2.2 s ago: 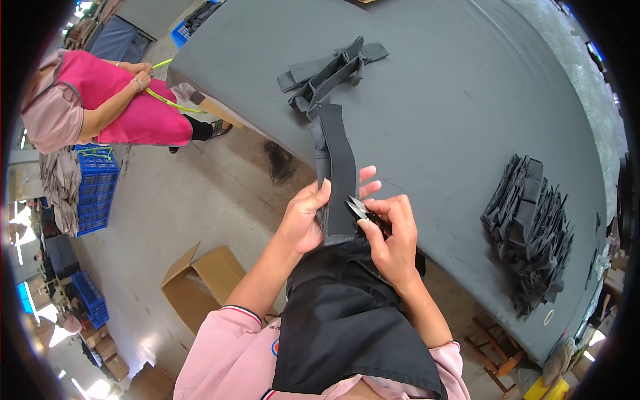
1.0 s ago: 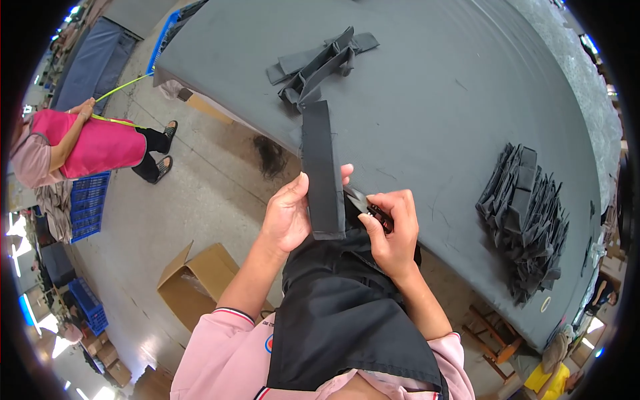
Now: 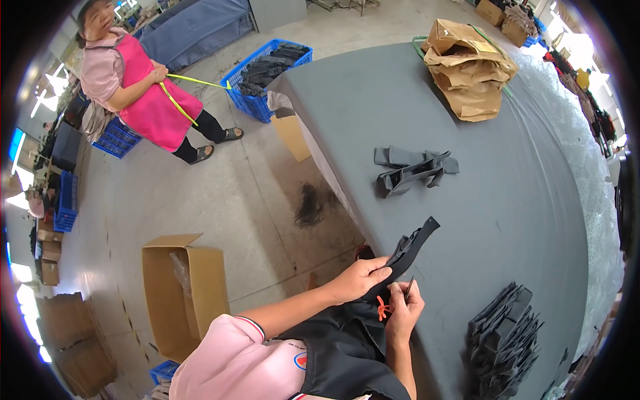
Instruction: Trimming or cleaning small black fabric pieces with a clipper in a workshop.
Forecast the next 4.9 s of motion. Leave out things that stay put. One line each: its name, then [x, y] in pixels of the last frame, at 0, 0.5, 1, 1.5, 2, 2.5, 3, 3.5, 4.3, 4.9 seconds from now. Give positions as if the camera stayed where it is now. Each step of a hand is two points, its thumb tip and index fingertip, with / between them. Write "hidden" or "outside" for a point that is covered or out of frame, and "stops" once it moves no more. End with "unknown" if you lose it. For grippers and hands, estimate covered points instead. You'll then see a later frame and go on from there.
black sewn fabric strip: [402, 258] [390, 236] [386, 240] [384, 246] [384, 244] [383, 240] [380, 240] [381, 241] stops
thread snips with orange cord: [407, 291] [375, 305] [382, 313] [376, 314] [379, 314] [379, 313] [368, 313] [365, 312] stops
left hand: [390, 270]/[400, 258] [380, 241]/[396, 239] [375, 242]/[390, 242] stops
right hand: [392, 285]/[391, 292] [364, 299]/[368, 293] [370, 303]/[373, 299] [364, 304]/[368, 303] [368, 306]/[371, 302] [367, 307]/[371, 303] [360, 308]/[363, 303] [357, 306]/[362, 304] stops

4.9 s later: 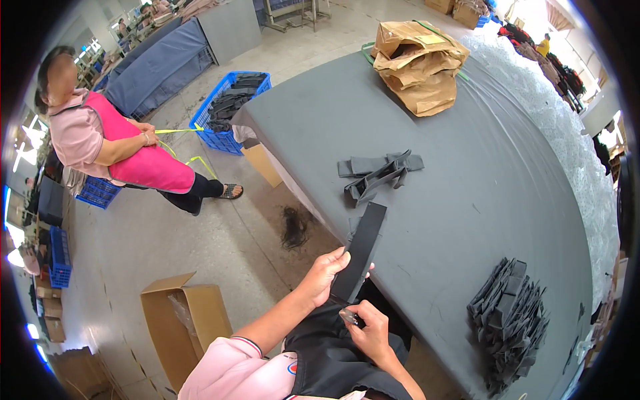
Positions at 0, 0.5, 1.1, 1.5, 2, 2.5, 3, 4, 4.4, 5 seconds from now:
black sewn fabric strip: [361, 252] [363, 252] [345, 275] [319, 282] [330, 274] [387, 261] [403, 252] [399, 247] [398, 248] [403, 249]
thread snips with orange cord: [354, 319] [359, 321] [376, 330] [342, 316] [352, 306] [404, 284] [416, 272] [402, 270] [403, 272] [407, 276]
left hand: [350, 253]/[364, 252] [352, 254]/[366, 252] [332, 273]/[353, 265] [306, 287]/[326, 275] [317, 281]/[336, 271] [376, 263]/[385, 259] [397, 253]/[401, 248] [395, 249]/[394, 241] [392, 250]/[394, 242] [396, 253]/[403, 246]
right hand: [343, 314]/[347, 312] [347, 317]/[351, 314] [366, 318]/[364, 311] [333, 310]/[331, 296] [341, 294]/[345, 298] [394, 278]/[389, 286] [406, 267]/[404, 275] [394, 270]/[397, 280] stops

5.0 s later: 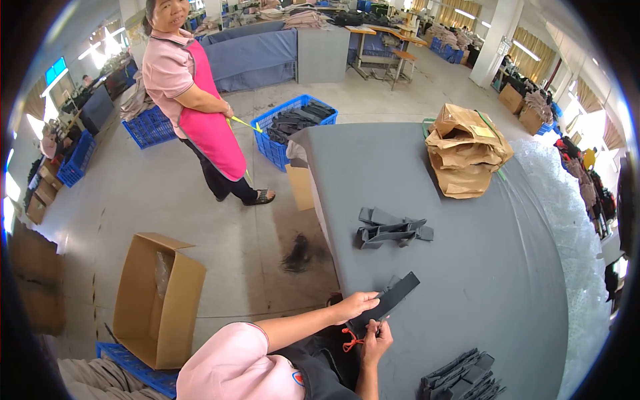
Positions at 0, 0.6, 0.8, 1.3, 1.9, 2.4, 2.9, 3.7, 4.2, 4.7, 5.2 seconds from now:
black sewn fabric strip: [387, 302] [357, 274] [362, 286] [352, 272] [356, 285] [357, 286] [352, 289] [351, 307] [353, 308] [358, 309] [358, 312]
thread snips with orange cord: [380, 326] [394, 327] [393, 338] [377, 324] [365, 325] [362, 328] [368, 335] [351, 329] [353, 330] [367, 331] [381, 328]
left hand: [379, 302]/[388, 301] [341, 270]/[348, 270] [350, 287]/[366, 286] [337, 266]/[353, 275] [343, 276]/[358, 284] [347, 280]/[360, 283] [343, 282]/[356, 289] [345, 306]/[362, 308] [346, 306]/[364, 309] [360, 302]/[374, 305] [356, 308]/[365, 320]
right hand: [372, 319]/[370, 330] [391, 320]/[385, 326] [397, 328]/[384, 334] [367, 325]/[383, 316] [358, 325]/[370, 318] [360, 329]/[371, 321] [361, 334]/[370, 327] [345, 326]/[356, 319] [345, 330]/[357, 322] [354, 328]/[357, 326] [375, 328]/[386, 320]

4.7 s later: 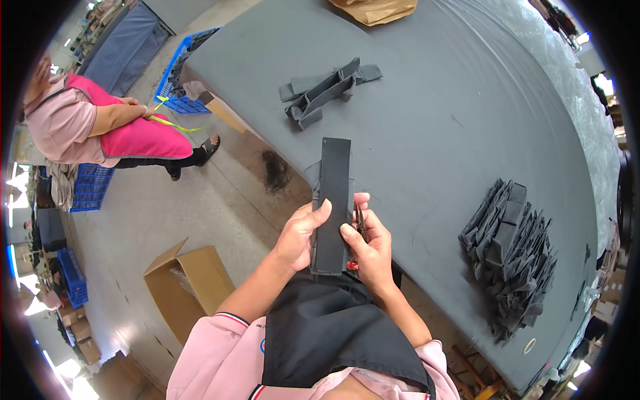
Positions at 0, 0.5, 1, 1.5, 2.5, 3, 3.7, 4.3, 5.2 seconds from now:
black sewn fabric strip: [333, 204] [334, 208] [334, 212] [337, 216] [332, 242] [324, 246] [321, 260] [325, 256] [352, 230]
thread snips with orange cord: [360, 223] [373, 211] [373, 213] [361, 212] [383, 216] [379, 220] [395, 232] [394, 228] [396, 204]
left hand: [326, 196]/[350, 188] [327, 206]/[349, 211] [327, 211]/[345, 217] [336, 215]/[350, 216] [335, 209]/[356, 196] [333, 211]/[354, 205] [337, 225]/[357, 224] [346, 232]/[361, 219] [358, 236]/[362, 205]
right hand: [342, 228]/[346, 223] [367, 214]/[373, 199] [370, 215]/[374, 205] [362, 216]/[367, 203] [381, 217]/[390, 200] [372, 221]/[374, 207] [390, 232]/[391, 218] [387, 230]/[389, 220] [376, 206]/[374, 204]

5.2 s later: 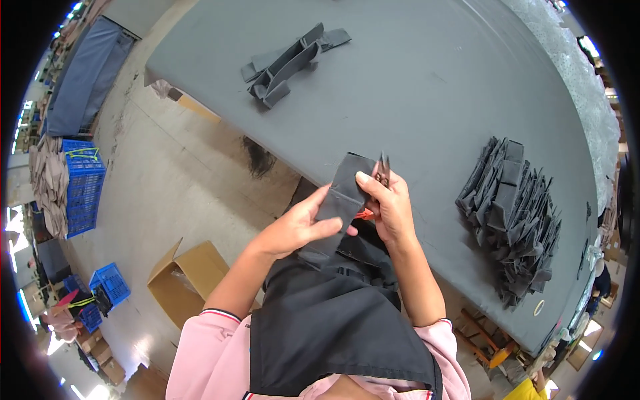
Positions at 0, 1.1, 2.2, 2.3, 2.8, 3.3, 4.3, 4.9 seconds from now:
black sewn fabric strip: [337, 208] [326, 220] [329, 232] [329, 230] [331, 230] [329, 233] [333, 229] [347, 217]
thread snips with orange cord: [383, 174] [356, 202] [376, 219] [369, 223] [367, 220] [364, 217] [369, 215] [374, 211]
left hand: [342, 216]/[345, 180] [338, 215]/[342, 195] [341, 230]/[350, 219] [343, 229]/[352, 218] [346, 229]/[354, 219] [344, 233]/[352, 222] [349, 227]/[355, 215] [354, 208]/[353, 189]
right hand: [361, 179]/[358, 177] [361, 209]/[359, 196] [374, 225]/[377, 212] [371, 226]/[374, 212] [367, 226]/[372, 212] [375, 223]/[370, 210] [369, 220]/[373, 207] [368, 213]/[373, 206]

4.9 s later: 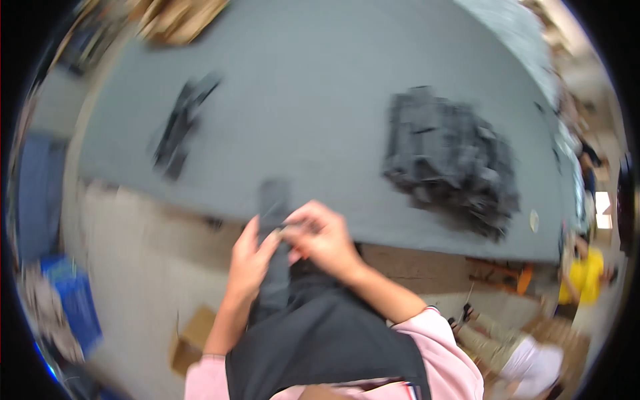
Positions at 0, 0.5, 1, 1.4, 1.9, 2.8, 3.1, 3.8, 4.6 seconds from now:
black sewn fabric strip: [274, 243] [281, 238] [297, 232] [284, 222] [280, 219] [278, 233] [278, 236] [287, 241] [288, 243]
thread snips with orange cord: [290, 227] [281, 238] [310, 229] [327, 237] [319, 230] [311, 210] [312, 213] [299, 221] [298, 225]
left hand: [274, 232]/[269, 216] [273, 215]/[288, 220] [298, 224]/[294, 197] [282, 212]/[281, 201] [278, 212]/[278, 199] [283, 235]/[277, 208] [283, 238]/[279, 213] [295, 248]/[287, 217] [296, 249]/[294, 221]
right hand: [285, 232]/[288, 223] [285, 240]/[288, 234] [315, 222]/[317, 226] [322, 243]/[327, 230] [317, 234]/[319, 226] [313, 215]/[316, 203] [313, 219]/[314, 207] [307, 226]/[303, 212] [314, 231]/[303, 215]

